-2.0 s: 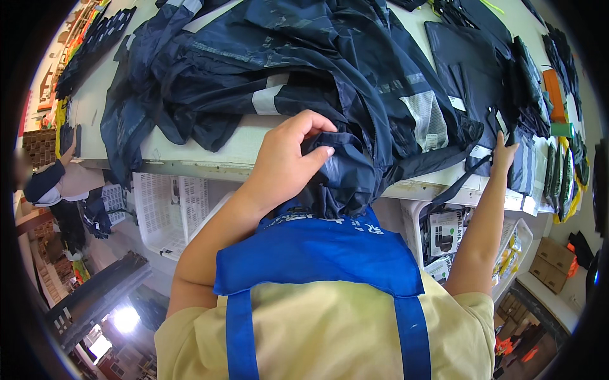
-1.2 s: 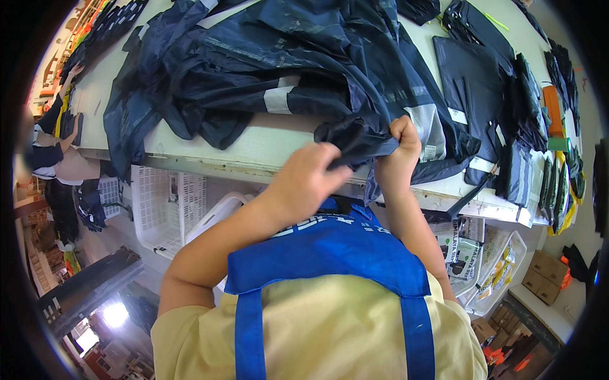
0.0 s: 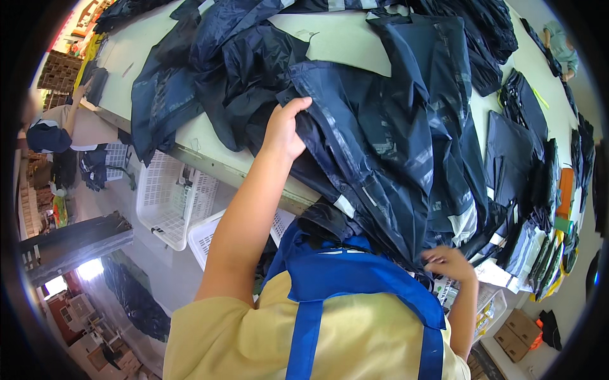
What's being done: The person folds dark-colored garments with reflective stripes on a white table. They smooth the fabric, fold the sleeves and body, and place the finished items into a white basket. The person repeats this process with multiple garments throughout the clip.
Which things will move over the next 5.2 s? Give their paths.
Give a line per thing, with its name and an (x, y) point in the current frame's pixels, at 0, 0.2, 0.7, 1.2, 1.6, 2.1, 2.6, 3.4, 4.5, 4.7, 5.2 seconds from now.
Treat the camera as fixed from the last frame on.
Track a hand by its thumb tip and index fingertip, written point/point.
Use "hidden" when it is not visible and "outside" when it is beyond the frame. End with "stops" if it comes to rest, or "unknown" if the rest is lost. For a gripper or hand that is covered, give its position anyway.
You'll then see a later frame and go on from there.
navy rain jacket with reflective stripes: (390, 152) (393, 152) (387, 153) (373, 162) (372, 156) (392, 154) (409, 152) (407, 145) (405, 161) (390, 173) (394, 163)
small thread snips: hidden hidden hidden hidden hidden (518, 200) (368, 157) (361, 210) (517, 192) (537, 189) hidden
left hand: (308, 100)/(312, 92) (313, 122)/(326, 108) (304, 169)/(319, 138) (204, 192)/(191, 177) (278, 96)/(269, 80) (318, 117)/(321, 84) (328, 210)/(343, 190) (367, 55)/(355, 38) (421, 115)/(423, 82) (367, 198)/(394, 165) (336, 81)/(331, 73)
right hand: (434, 261)/(430, 251) (461, 211)/(461, 196) (504, 176)/(512, 174) (494, 226)/(502, 237) (504, 240)/(503, 239) (536, 189)/(536, 179) (361, 173)/(365, 155) (358, 223)/(354, 211) (497, 132)/(499, 130) (458, 131)/(452, 124) (497, 157)/(499, 147)

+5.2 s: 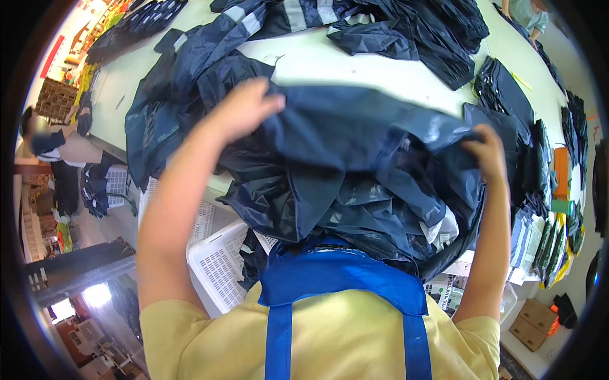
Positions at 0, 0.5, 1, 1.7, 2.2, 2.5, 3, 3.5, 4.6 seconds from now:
navy rain jacket with reflective stripes: (371, 171) (361, 146) (359, 152) (352, 157) (328, 145) (347, 144) (309, 164) (307, 169) (317, 166)
left hand: (285, 102)/(284, 95) (255, 132)/(279, 130) (296, 161)/(290, 140) (291, 238)/(281, 191) (161, 124)/(151, 117) (233, 227)/(225, 226) (242, 223)/(234, 219) (218, 219)/(217, 218) (225, 215)/(220, 213)
right hand: (468, 149)/(469, 138) (359, 235)/(339, 226) (326, 205)/(293, 187) (320, 115)/(271, 109) (497, 8)/outside (481, 10)/(461, 3) (253, 180)/(234, 168) (262, 197)/(255, 192) (245, 208)/(245, 197)

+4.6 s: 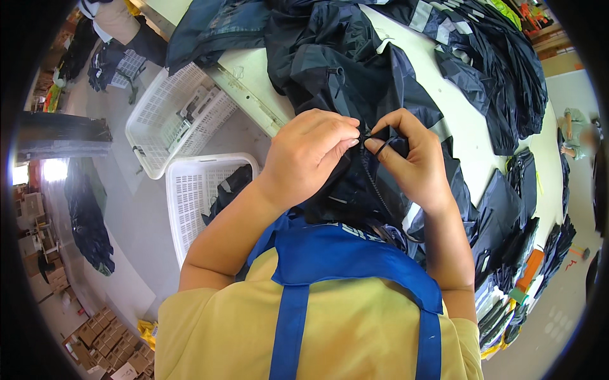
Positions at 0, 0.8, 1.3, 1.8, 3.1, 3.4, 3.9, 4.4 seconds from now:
navy rain jacket with reflective stripes: (376, 147) (389, 146) (393, 134) (407, 162) (385, 140) (400, 144) (418, 130) (434, 132)
long navy fabric strip: hidden hidden hidden hidden (463, 254) (451, 263) stops
left hand: (347, 138)/(352, 133) (363, 149)/(368, 146) (367, 171)/(370, 166) (339, 109)/(340, 99) outside outside (407, 37)/(401, 16) (443, 16)/(432, 10)
right hand: (372, 145)/(378, 135) (388, 161)/(391, 149) (393, 154)/(398, 141) (433, 185)/(452, 152) (520, 253)/(530, 263) (433, 247)/(455, 247) (447, 171)/(443, 163) (439, 134)/(432, 138)

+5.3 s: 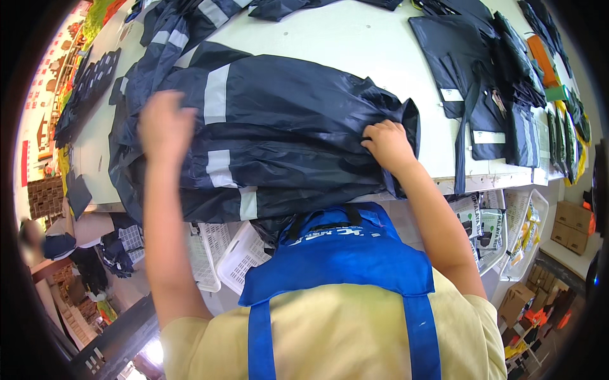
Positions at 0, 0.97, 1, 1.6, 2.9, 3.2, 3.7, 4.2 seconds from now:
navy rain jacket with reflective stripes: (271, 138) (285, 144) (285, 145) (296, 148) (292, 143) (290, 142) (302, 151) (290, 148)
left hand: (188, 116)/(179, 100) (305, 142)/(302, 138) (305, 142)/(302, 138) (213, 173)/(209, 170) (204, 170)/(193, 162) (195, 121)/(184, 107) (241, 81)/(223, 79) (97, 130)/(112, 117)
right hand: (366, 145)/(366, 135) (381, 155)/(387, 151) (381, 155)/(387, 151) (425, 126)/(430, 119) (284, 152)/(288, 146) (380, 74)/(388, 68) (388, 130)/(395, 130) (449, 128)/(449, 143)

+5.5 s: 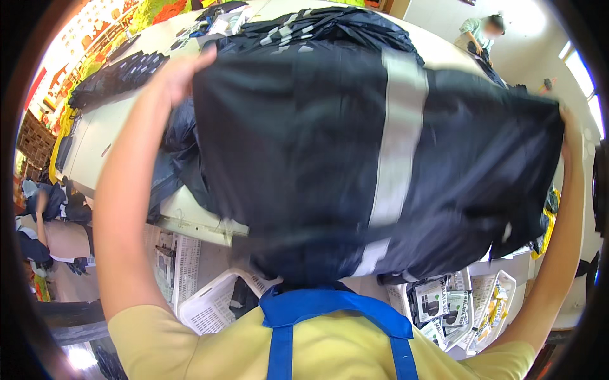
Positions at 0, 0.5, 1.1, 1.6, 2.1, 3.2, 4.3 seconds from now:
navy rain jacket with reflective stripes: (371, 161) (489, 41) (321, 166) (329, 183) (331, 171) (325, 170) (320, 172)
left hand: (201, 43)/(207, 51) (146, 5)/(162, 1) (226, 197)/(214, 187) (256, 226)/(276, 223) (359, 227)/(354, 224) (257, 176)/(258, 183) (242, 215)/(236, 217)
right hand: (565, 102)/(560, 97) (560, 142)/(564, 136) (424, 241)/(425, 228) (424, 235)/(415, 215) (416, 190)/(418, 191) (367, 227)/(368, 209) (378, 210)/(387, 195)

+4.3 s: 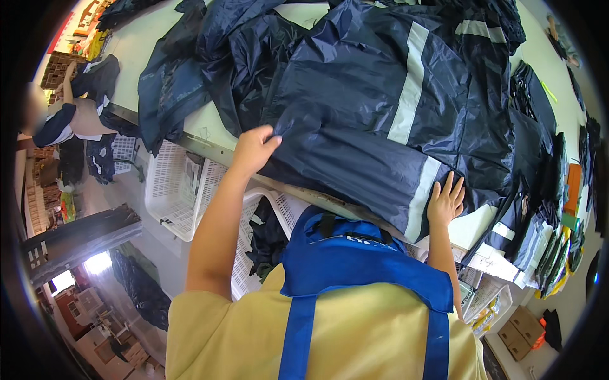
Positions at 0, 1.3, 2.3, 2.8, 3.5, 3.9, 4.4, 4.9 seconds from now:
navy rain jacket with reflective stripes: (390, 119) (393, 116) (392, 134) (392, 144) (410, 138) (401, 153) (407, 147) (409, 146)
left hand: (283, 148)/(275, 148) (268, 119)/(259, 114) (270, 143)/(265, 127) (239, 130)/(251, 143) (276, 121)/(271, 117) (273, 144)/(263, 134) (349, 89)/(349, 69) (435, 141)/(447, 123)
right hand: (437, 184)/(452, 173) (437, 196)/(454, 184) (430, 238)/(430, 224) (466, 220)/(475, 201) (474, 216)/(476, 218) (476, 204)/(480, 200) (463, 153)/(472, 146) (534, 95)/(528, 94)

